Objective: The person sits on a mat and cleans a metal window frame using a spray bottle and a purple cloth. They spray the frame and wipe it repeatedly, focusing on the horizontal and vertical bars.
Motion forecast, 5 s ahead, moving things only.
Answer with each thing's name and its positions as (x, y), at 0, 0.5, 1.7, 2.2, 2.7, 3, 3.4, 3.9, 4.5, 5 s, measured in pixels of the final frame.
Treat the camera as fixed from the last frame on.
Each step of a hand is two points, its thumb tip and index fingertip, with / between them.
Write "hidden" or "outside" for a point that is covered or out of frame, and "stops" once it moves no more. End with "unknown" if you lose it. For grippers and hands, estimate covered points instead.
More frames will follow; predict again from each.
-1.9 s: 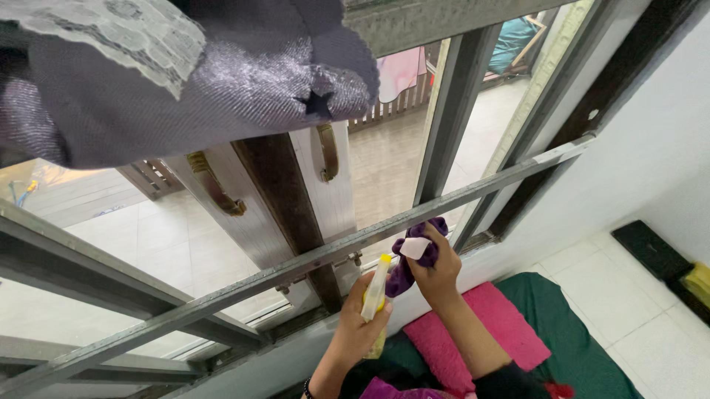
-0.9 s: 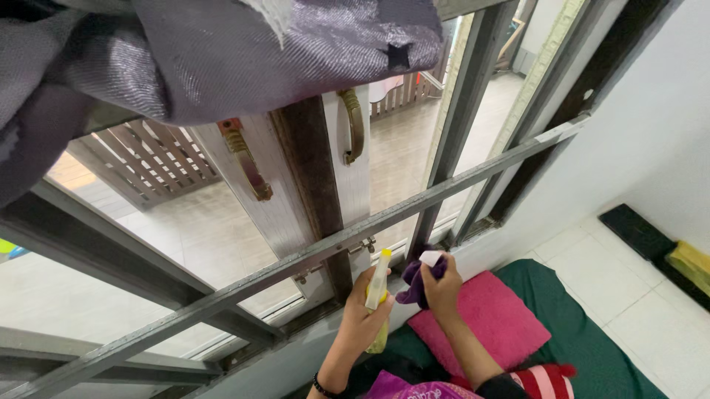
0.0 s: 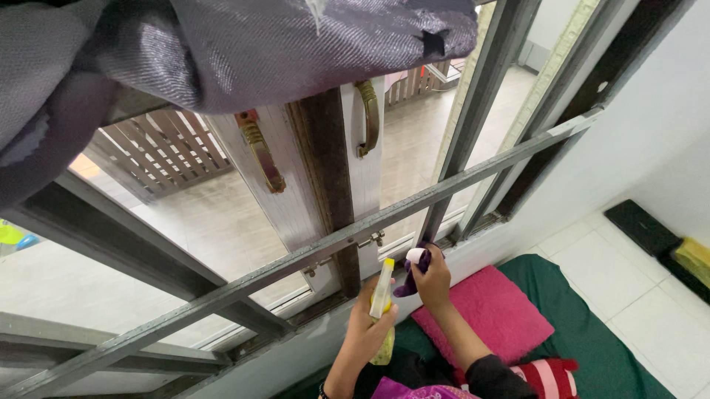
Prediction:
yellow spray bottle: (382, 311) (377, 309) (382, 312) (379, 314) (378, 311) (381, 312) (383, 309) (389, 297) (383, 295) (374, 313)
purple cloth with white tag: (415, 269) (426, 237) (432, 246) (411, 252) (412, 276) (409, 267) (412, 274) (411, 277) (411, 285) (408, 276)
left hand: (395, 308)/(390, 281) (391, 304)/(385, 276) (395, 307)/(389, 278) (392, 309)/(388, 283) (391, 307)/(386, 281) (394, 307)/(389, 282) (397, 306)/(392, 280) (402, 295)/(396, 268) (396, 292)/(391, 265) (388, 310)/(387, 283)
right hand: (413, 262)/(425, 243) (429, 226)/(446, 210) (439, 229)/(455, 222) (405, 246)/(432, 225) (414, 268)/(436, 247) (411, 255)/(432, 235) (415, 264)/(431, 246) (409, 264)/(420, 247) (410, 271)/(420, 253) (411, 262)/(423, 243)

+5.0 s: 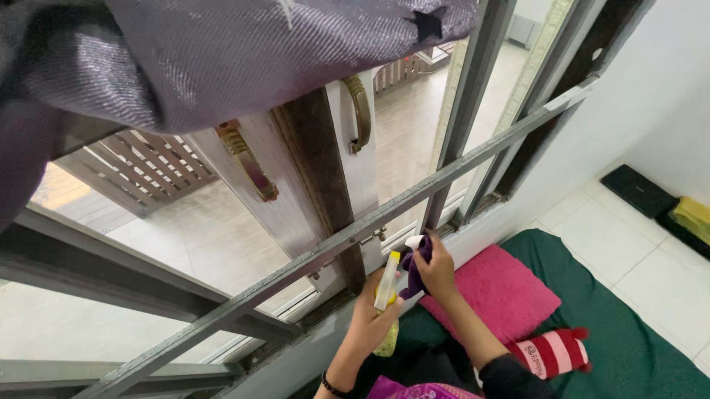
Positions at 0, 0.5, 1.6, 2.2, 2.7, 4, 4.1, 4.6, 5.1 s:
yellow spray bottle: (386, 304) (387, 314) (380, 336) (368, 349) (370, 347) (396, 313) (395, 314) (395, 312) (394, 306)
purple cloth with white tag: (415, 263) (419, 259) (413, 268) (422, 256) (414, 270) (423, 231) (420, 238) (422, 232) (429, 247)
left hand: (399, 300)/(396, 273) (400, 311)/(395, 282) (393, 330)/(389, 303) (381, 343)/(376, 314) (382, 339)/(376, 310) (407, 308)/(399, 282) (407, 306)/(399, 281) (407, 305)/(397, 280) (405, 301)/(396, 275)
right hand: (417, 248)/(427, 229) (421, 244)/(432, 225) (413, 253)/(428, 234) (422, 244)/(440, 224) (415, 255)/(429, 237) (423, 216)/(438, 195) (420, 224)/(436, 202) (419, 212)/(437, 192) (434, 229)/(446, 213)

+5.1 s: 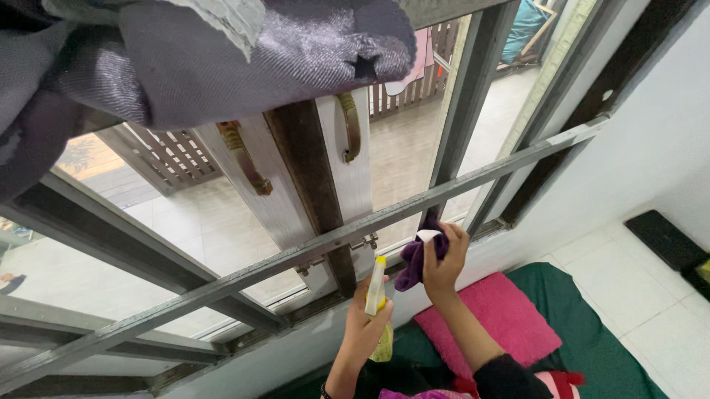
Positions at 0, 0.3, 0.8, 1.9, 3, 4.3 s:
yellow spray bottle: (378, 308) (375, 311) (384, 308) (401, 306) (393, 300) (378, 312)
purple cloth with white tag: (419, 254) (412, 232) (416, 235) (419, 228) (415, 236) (405, 266)
left hand: (390, 304)/(385, 278) (386, 306)/(379, 278) (395, 301)/(387, 274) (412, 299)/(403, 274) (404, 293)/(392, 270) (387, 303)/(373, 281)
right hand: (427, 237)/(440, 223) (402, 239)/(405, 233) (407, 257)/(401, 243) (417, 245)/(411, 232) (408, 257)/(402, 243) (399, 279)/(393, 269)

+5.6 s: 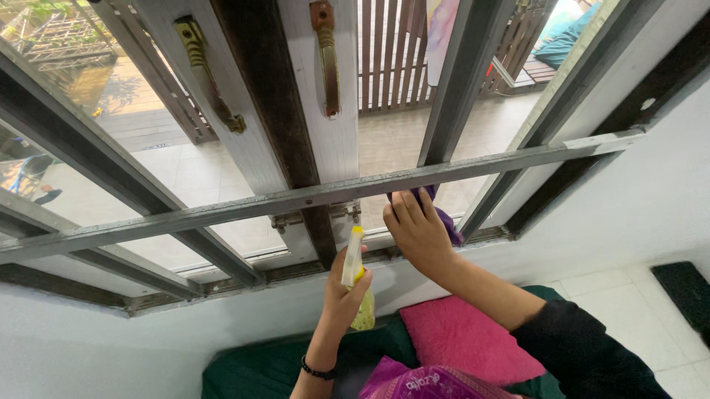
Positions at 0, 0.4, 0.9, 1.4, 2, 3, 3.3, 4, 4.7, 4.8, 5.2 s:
yellow spray bottle: (357, 277) (358, 281) (362, 290) (358, 302) (364, 304) (364, 312) (374, 305) (420, 264) (439, 266) (443, 265) (468, 258)
purple cloth with white tag: (434, 213) (430, 225) (440, 216) (426, 237) (428, 234) (408, 251) (401, 262) (522, 207) (493, 229) (499, 219) (511, 204)
left hand: (369, 273)/(363, 247) (370, 276)/(362, 248) (375, 285)/(368, 260) (368, 295)/(361, 271) (376, 297)/(370, 274) (375, 306)/(369, 280) (388, 298)/(381, 272) (434, 266)/(437, 233) (454, 269)/(458, 241) (461, 269)/(465, 243) (485, 261)/(486, 235)
right hand: (396, 225)/(391, 205) (392, 235)/(393, 220) (396, 222)/(397, 209) (390, 248)/(391, 234) (390, 242)/(387, 225) (390, 267)/(384, 255) (396, 280)/(391, 268) (551, 193)/(567, 168) (518, 207)/(524, 194) (530, 198)/(538, 184) (545, 177)/(552, 161)

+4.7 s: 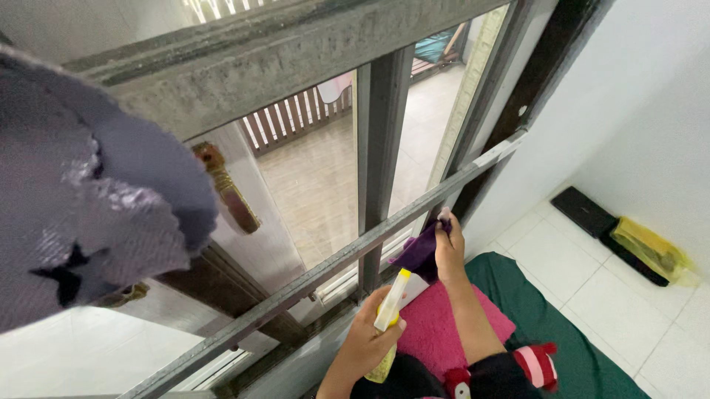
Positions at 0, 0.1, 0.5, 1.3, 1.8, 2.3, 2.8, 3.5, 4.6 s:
yellow spray bottle: (387, 324) (391, 322) (412, 304) (437, 303) (440, 301) (446, 299) (449, 293) (449, 300) (443, 308)
purple cloth with white tag: (424, 249) (426, 242) (432, 227) (421, 238) (424, 242) (420, 269) (441, 224) (423, 261) (468, 222)
left hand: (402, 322)/(397, 290) (408, 320)/(404, 290) (427, 301)/(420, 273) (450, 295)/(432, 271) (452, 291)/(434, 268) (455, 290)/(439, 267) (458, 283)/(443, 263) (458, 289)/(441, 268) (451, 296)/(433, 275)
right hand: (438, 223)/(439, 208) (446, 215)/(448, 199) (452, 194)/(453, 176) (432, 219)/(434, 203) (432, 225)/(438, 207) (416, 251)/(420, 231) (454, 202)/(452, 176) (426, 248)/(426, 225) (472, 219)/(490, 195)

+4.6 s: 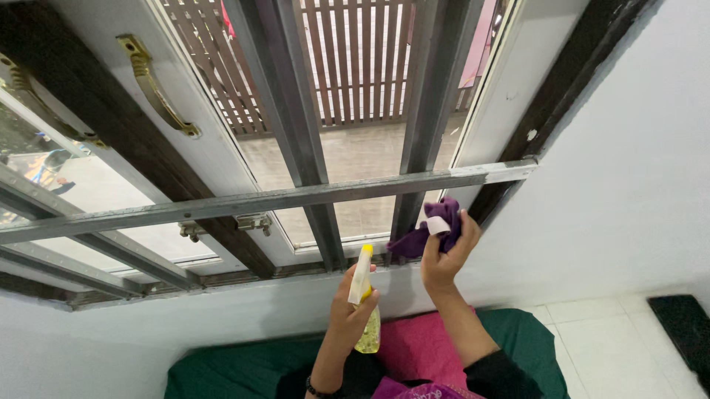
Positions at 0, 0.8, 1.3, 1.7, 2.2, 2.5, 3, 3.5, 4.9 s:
yellow spray bottle: (364, 298) (362, 307) (364, 305) (363, 304) (363, 299) (364, 295) (369, 291) (360, 305) (321, 274)
purple cloth with white tag: (430, 232) (406, 239) (406, 222) (410, 249) (412, 221) (407, 234) (407, 270) (407, 226) (401, 228)
left hand: (377, 292)/(371, 265) (376, 302)/(372, 277) (378, 301)/(374, 274) (377, 300)/(372, 274) (377, 294)/(371, 267) (377, 291)/(372, 262) (382, 286)/(379, 263) (372, 298)/(365, 271) (334, 276)/(342, 253)
right hand: (438, 232)/(463, 213) (394, 264)/(393, 241) (398, 220)/(414, 193) (399, 264)/(398, 241) (405, 227)/(415, 208) (400, 240)/(407, 219) (404, 266)/(407, 247) (401, 230)/(409, 207) (390, 235)/(403, 213)

